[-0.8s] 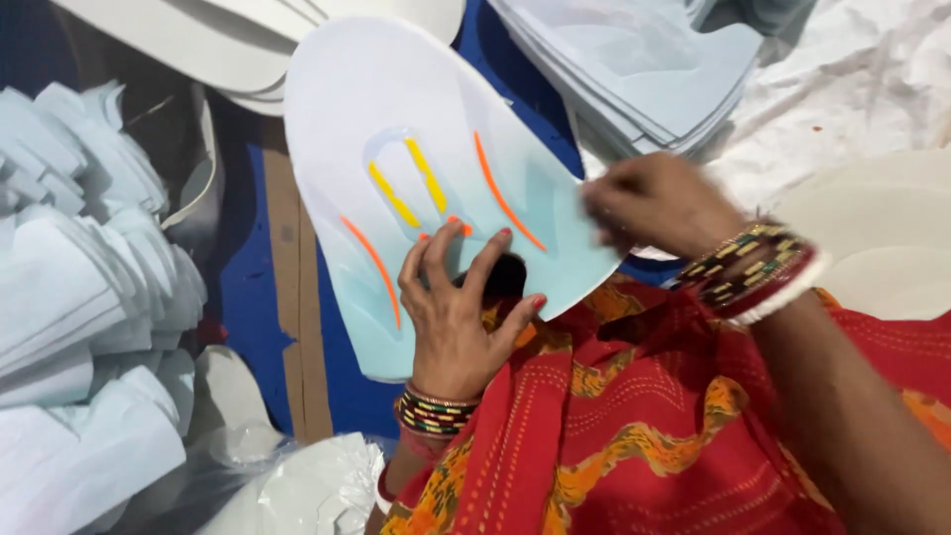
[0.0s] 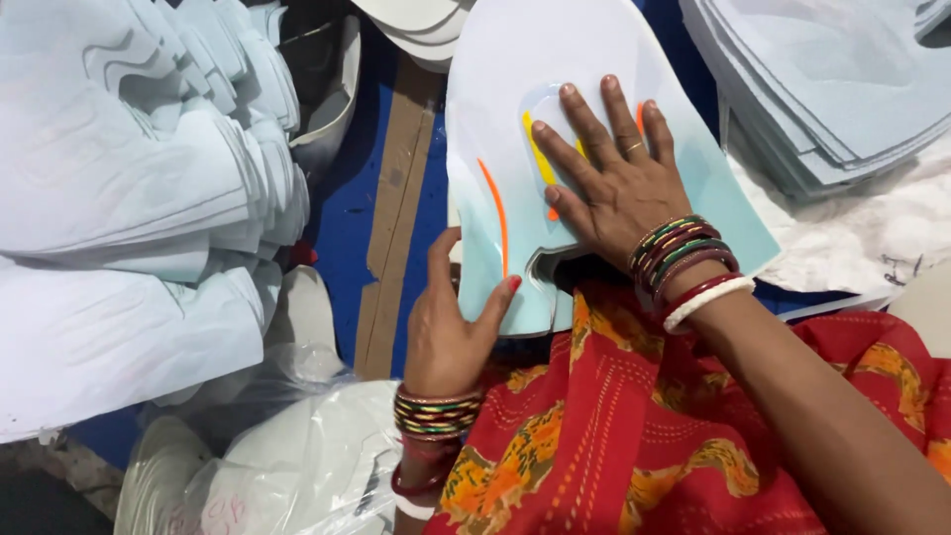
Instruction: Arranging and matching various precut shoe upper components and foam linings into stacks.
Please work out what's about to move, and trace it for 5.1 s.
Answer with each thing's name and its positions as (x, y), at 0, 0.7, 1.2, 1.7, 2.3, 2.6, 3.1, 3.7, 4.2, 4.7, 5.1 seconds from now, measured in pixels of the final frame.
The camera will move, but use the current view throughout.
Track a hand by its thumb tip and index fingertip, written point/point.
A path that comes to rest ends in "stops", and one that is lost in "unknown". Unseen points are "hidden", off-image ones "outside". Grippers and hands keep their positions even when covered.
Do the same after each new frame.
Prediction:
left hand: (512, 279)/(456, 231) (513, 315)/(492, 287) (520, 309)/(487, 282) (556, 298)/(505, 226) (574, 266)/(533, 203) (586, 280)/(553, 224) (575, 274)/(535, 211) (562, 263)/(524, 205) (571, 259)/(534, 194) (547, 292)/(523, 211) (540, 262)/(495, 190)
right hand: (548, 192)/(537, 127) (547, 202)/(538, 138) (547, 205)/(538, 140) (547, 206)/(537, 141) (538, 277)/(500, 219) (487, 319)/(451, 266) (455, 150)/(428, 97) (491, 153)/(472, 78) (529, 73)/outside (481, 152)/(480, 77) (576, 136)/(578, 63)

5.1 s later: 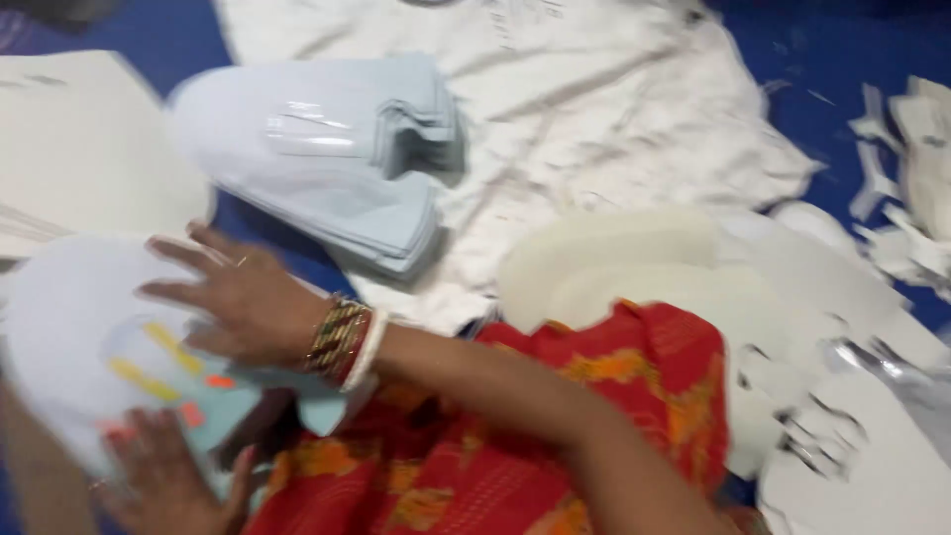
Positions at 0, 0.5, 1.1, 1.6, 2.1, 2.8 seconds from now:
cream foam lining: (632, 275) (630, 284) (650, 238) (627, 229) (443, 232) outside
left hand: (251, 454)/(162, 414) (249, 439)/(164, 392) (208, 446)/(180, 394) (205, 454)/(181, 420) (299, 460)/(190, 370) (163, 496)/(62, 505)
right hand: (210, 334)/(181, 278) (589, 315)/(596, 278) (690, 160)/(700, 146) (630, 291)/(633, 250) (449, 178)/(469, 144) (193, 356)/(144, 272)

